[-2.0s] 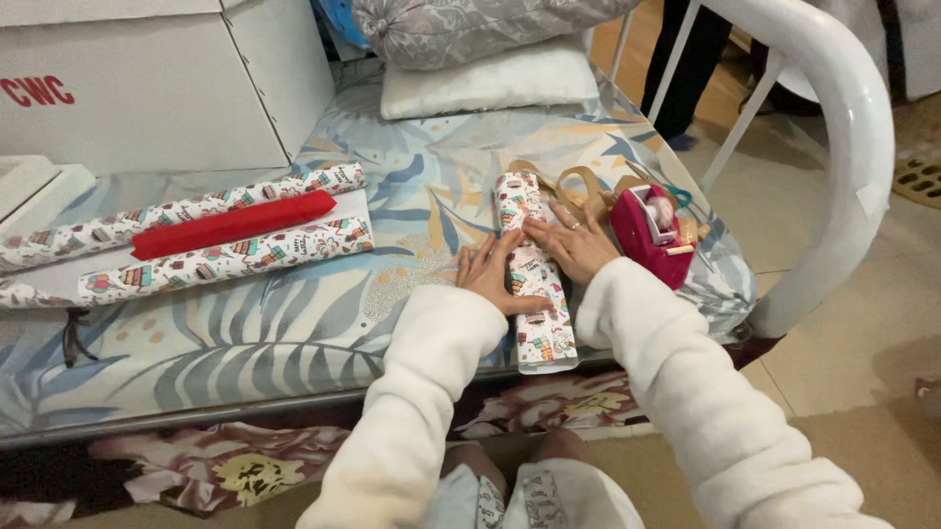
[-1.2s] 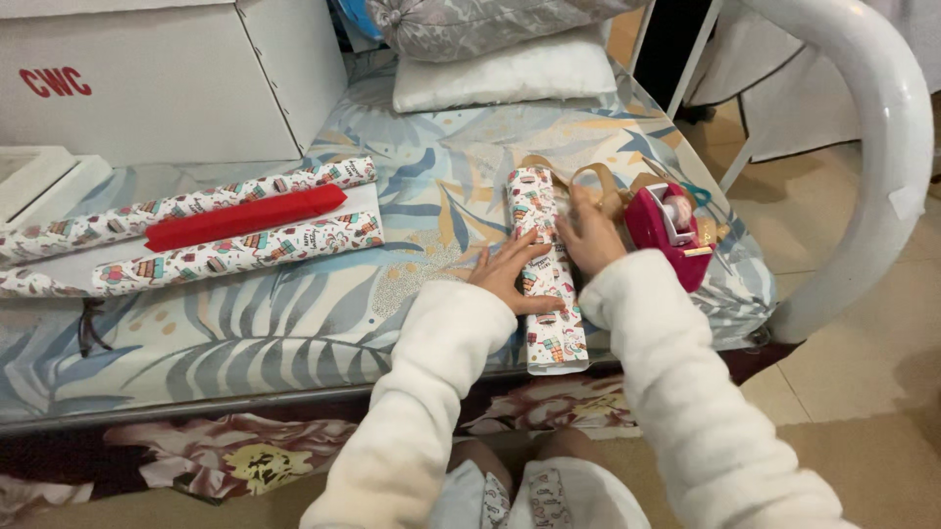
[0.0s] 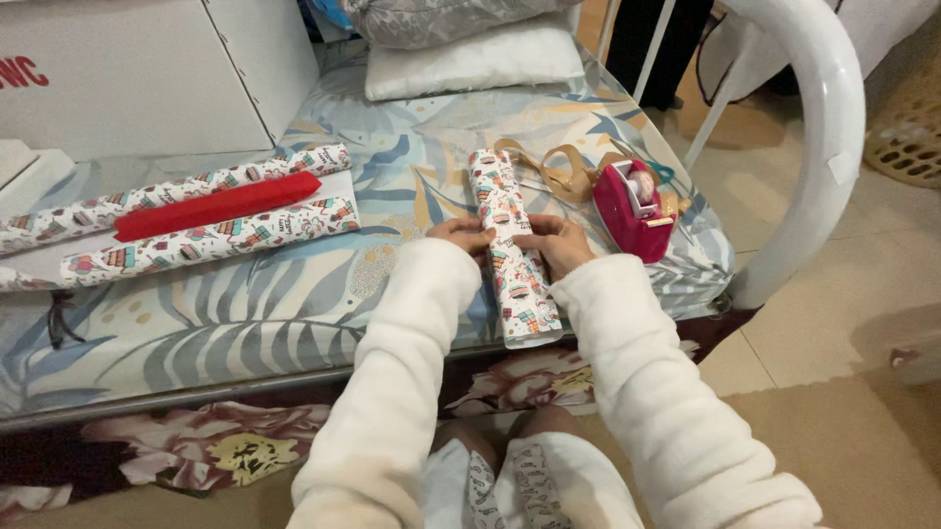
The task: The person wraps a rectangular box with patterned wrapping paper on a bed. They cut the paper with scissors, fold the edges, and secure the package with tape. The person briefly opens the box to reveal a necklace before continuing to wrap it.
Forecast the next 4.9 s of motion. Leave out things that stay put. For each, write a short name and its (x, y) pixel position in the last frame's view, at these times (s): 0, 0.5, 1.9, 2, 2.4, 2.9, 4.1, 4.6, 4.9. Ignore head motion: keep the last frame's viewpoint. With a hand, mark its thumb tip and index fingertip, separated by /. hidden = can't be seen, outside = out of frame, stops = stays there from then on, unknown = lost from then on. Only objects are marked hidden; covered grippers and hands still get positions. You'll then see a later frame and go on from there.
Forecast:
patterned wrapping paper sheet: (513, 247) (499, 244) (506, 250) (505, 253) (498, 253) (488, 251) (461, 266) stops
left hand: (496, 232)/(487, 225) (481, 232)/(481, 226) (492, 230)/(496, 237) (491, 235)/(492, 243) (494, 234)/(491, 239) (482, 231)/(456, 228) (451, 284)/(457, 255) (456, 286)/(452, 256) (447, 289)/(435, 254)
right hand: (519, 241)/(521, 222) (507, 240)/(507, 215) (520, 245)/(528, 231) (522, 233)/(522, 230) (533, 247)/(498, 218) (526, 247)/(496, 235) (504, 279)/(494, 253) (488, 281)/(466, 256) (480, 278)/(466, 255)

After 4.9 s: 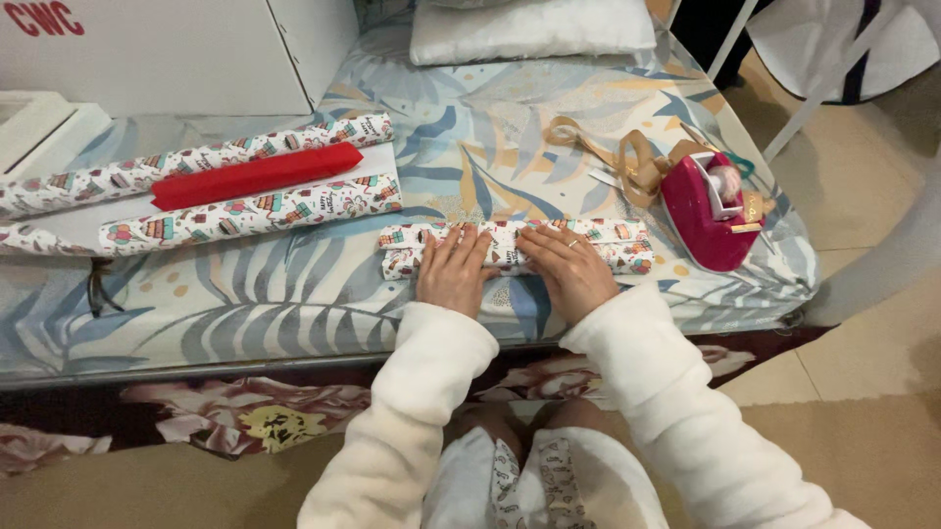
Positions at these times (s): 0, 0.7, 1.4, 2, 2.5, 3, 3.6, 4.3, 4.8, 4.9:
patterned wrapping paper sheet: (515, 247) (520, 250) (539, 249) (535, 249) (537, 248) (538, 247) (538, 249) (533, 249) stops
left hand: (494, 273)/(484, 235) (499, 274)/(492, 238) (515, 267)/(509, 242) (516, 272)/(512, 244) (515, 274)/(511, 243) (514, 272)/(510, 241) (515, 274)/(509, 242) (446, 237)/(422, 231) (442, 242)/(412, 226) (444, 246)/(419, 232)
right hand: (533, 265)/(520, 240) (546, 277)/(541, 236) (560, 272)/(556, 231) (547, 271)/(536, 241) (558, 271)/(535, 241) (561, 266)/(534, 240) (567, 265)/(536, 242) (579, 269)/(534, 242) stops

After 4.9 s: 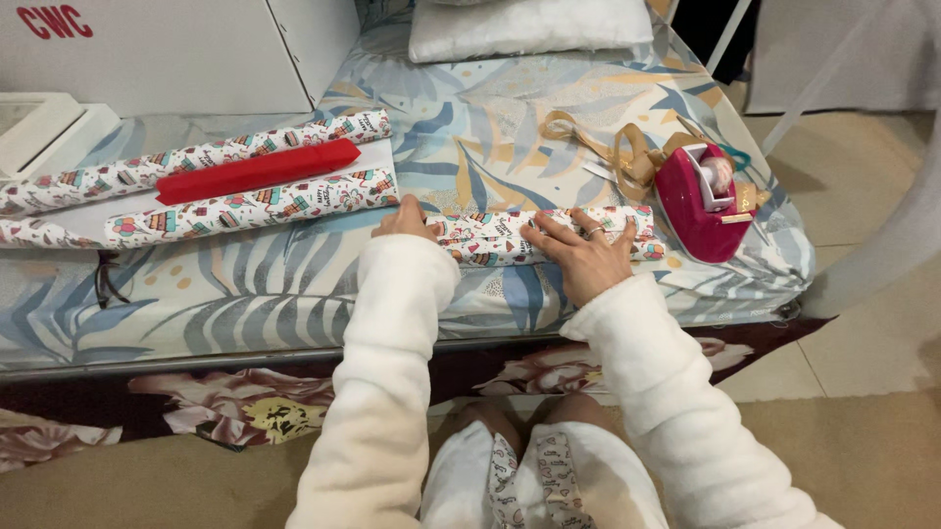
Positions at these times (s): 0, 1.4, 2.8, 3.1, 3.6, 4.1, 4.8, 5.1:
patterned wrapping paper sheet: (525, 238) (540, 201) (576, 207) (576, 206) (580, 202) (575, 183) stops
left hand: (440, 235)/(416, 222) (536, 214)/(543, 200) (584, 285)/(578, 256) (586, 284)/(581, 252) (578, 279)/(582, 245) (570, 255)/(569, 224) (561, 252)/(574, 220) (561, 253)/(573, 221)
right hand: (578, 260)/(527, 230) (566, 247)/(563, 219) (597, 292)/(577, 220) (593, 292)/(577, 221) (589, 286)/(583, 211) (579, 257)/(574, 188) stops

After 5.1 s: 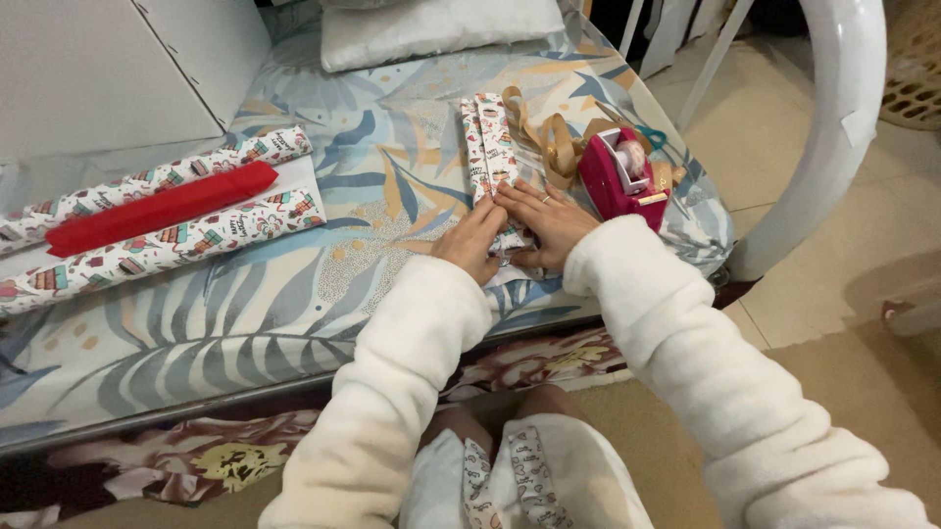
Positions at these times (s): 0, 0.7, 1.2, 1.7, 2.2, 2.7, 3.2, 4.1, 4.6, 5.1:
patterned wrapping paper sheet: (496, 188) (499, 189) (480, 226) (473, 232) (476, 231) (478, 229) (480, 226) (480, 225) (481, 226) (490, 228)
left hand: (493, 261)/(500, 227) (484, 223)/(483, 201) (484, 269)/(479, 246) (471, 273)/(478, 252) (474, 267)/(481, 247) (472, 265)/(480, 245) (472, 264)/(480, 244) (473, 265)/(481, 246) (473, 266)/(476, 242) (500, 264)/(481, 230)
right hand: (513, 263)/(496, 193) (500, 239)/(506, 171) (496, 247)/(492, 214) (481, 275)/(492, 218) (488, 267)/(496, 227) (488, 257)/(494, 222) (488, 251)/(493, 221) (494, 259)/(486, 229) (477, 256)/(487, 214) (522, 230)/(524, 207)

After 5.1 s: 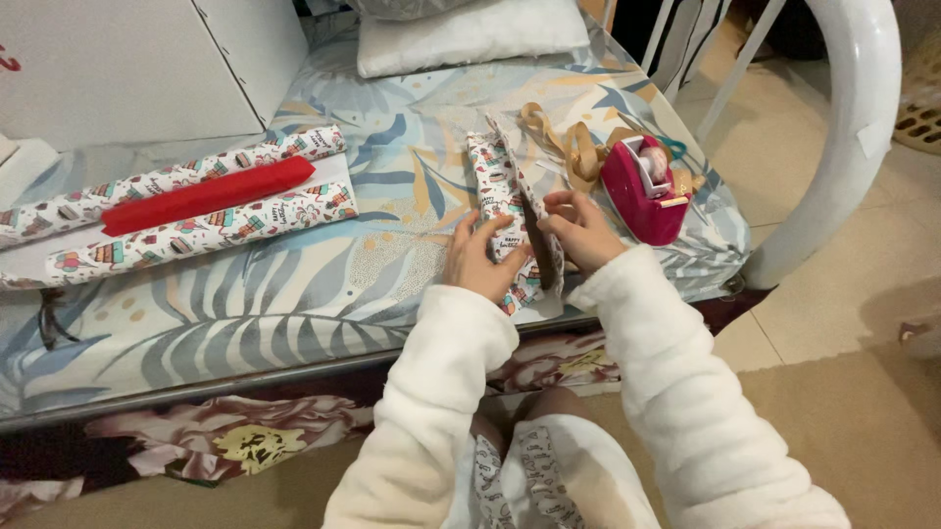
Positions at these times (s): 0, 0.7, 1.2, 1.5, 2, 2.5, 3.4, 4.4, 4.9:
left hand: (525, 253)/(508, 222) (512, 232)/(513, 213) (520, 268)/(512, 247) (517, 272)/(513, 263) (525, 283)/(523, 271) (524, 291)/(518, 277) (514, 288)/(522, 258) (514, 302)/(513, 253) (539, 310)/(534, 253)
right hand: (547, 223)/(549, 203) (527, 230)/(537, 221) (531, 247)/(522, 230) (527, 263)/(518, 241) (555, 280)/(536, 253) (536, 297)/(526, 252) (534, 296)/(528, 254) (553, 304)/(557, 228) (556, 301)/(540, 245)

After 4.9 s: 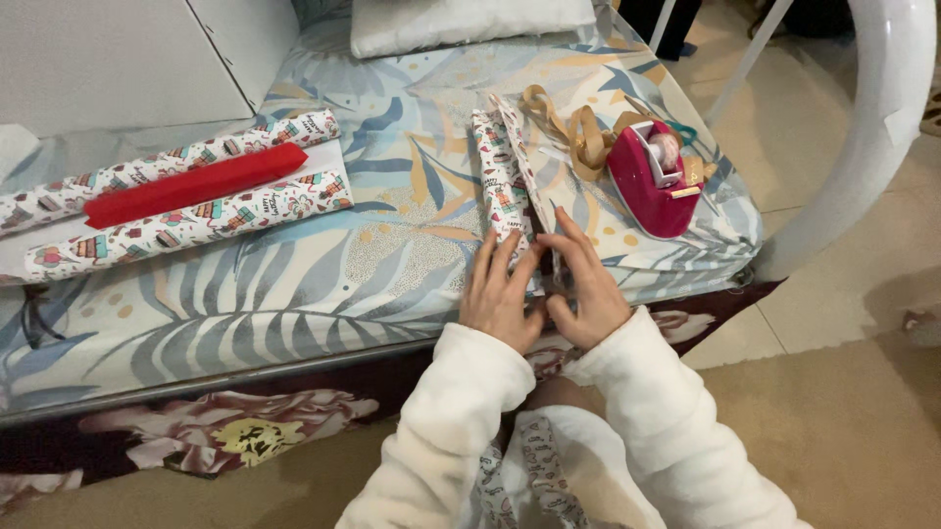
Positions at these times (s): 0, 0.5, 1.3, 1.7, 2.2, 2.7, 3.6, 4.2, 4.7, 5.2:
patterned wrapping paper sheet: (516, 201) (525, 200) (531, 191) (533, 188) (543, 189) (519, 197) (480, 209) (463, 202) (502, 218) (541, 219)
long brown gift box: (538, 235) (537, 215) (534, 192) (534, 183) (540, 183) (516, 180) (477, 188) (469, 190) (517, 206) (542, 210)
left hand: (541, 304)/(537, 244) (544, 256)/(539, 231) (554, 251)/(551, 219) (554, 256)/(548, 219) (562, 253)/(557, 222) (511, 246)/(522, 209) (451, 227)/(446, 205) (429, 208)/(401, 227) (533, 284)/(495, 255) (520, 300)/(524, 260)
right hand: (559, 295)/(543, 237) (570, 234)/(574, 219) (563, 203)/(551, 181) (544, 176)/(535, 155) (580, 192)/(571, 161) (565, 219)/(556, 198) (521, 238)/(514, 217) (497, 217)/(492, 205) (499, 227)/(546, 188) (572, 237)/(547, 178)

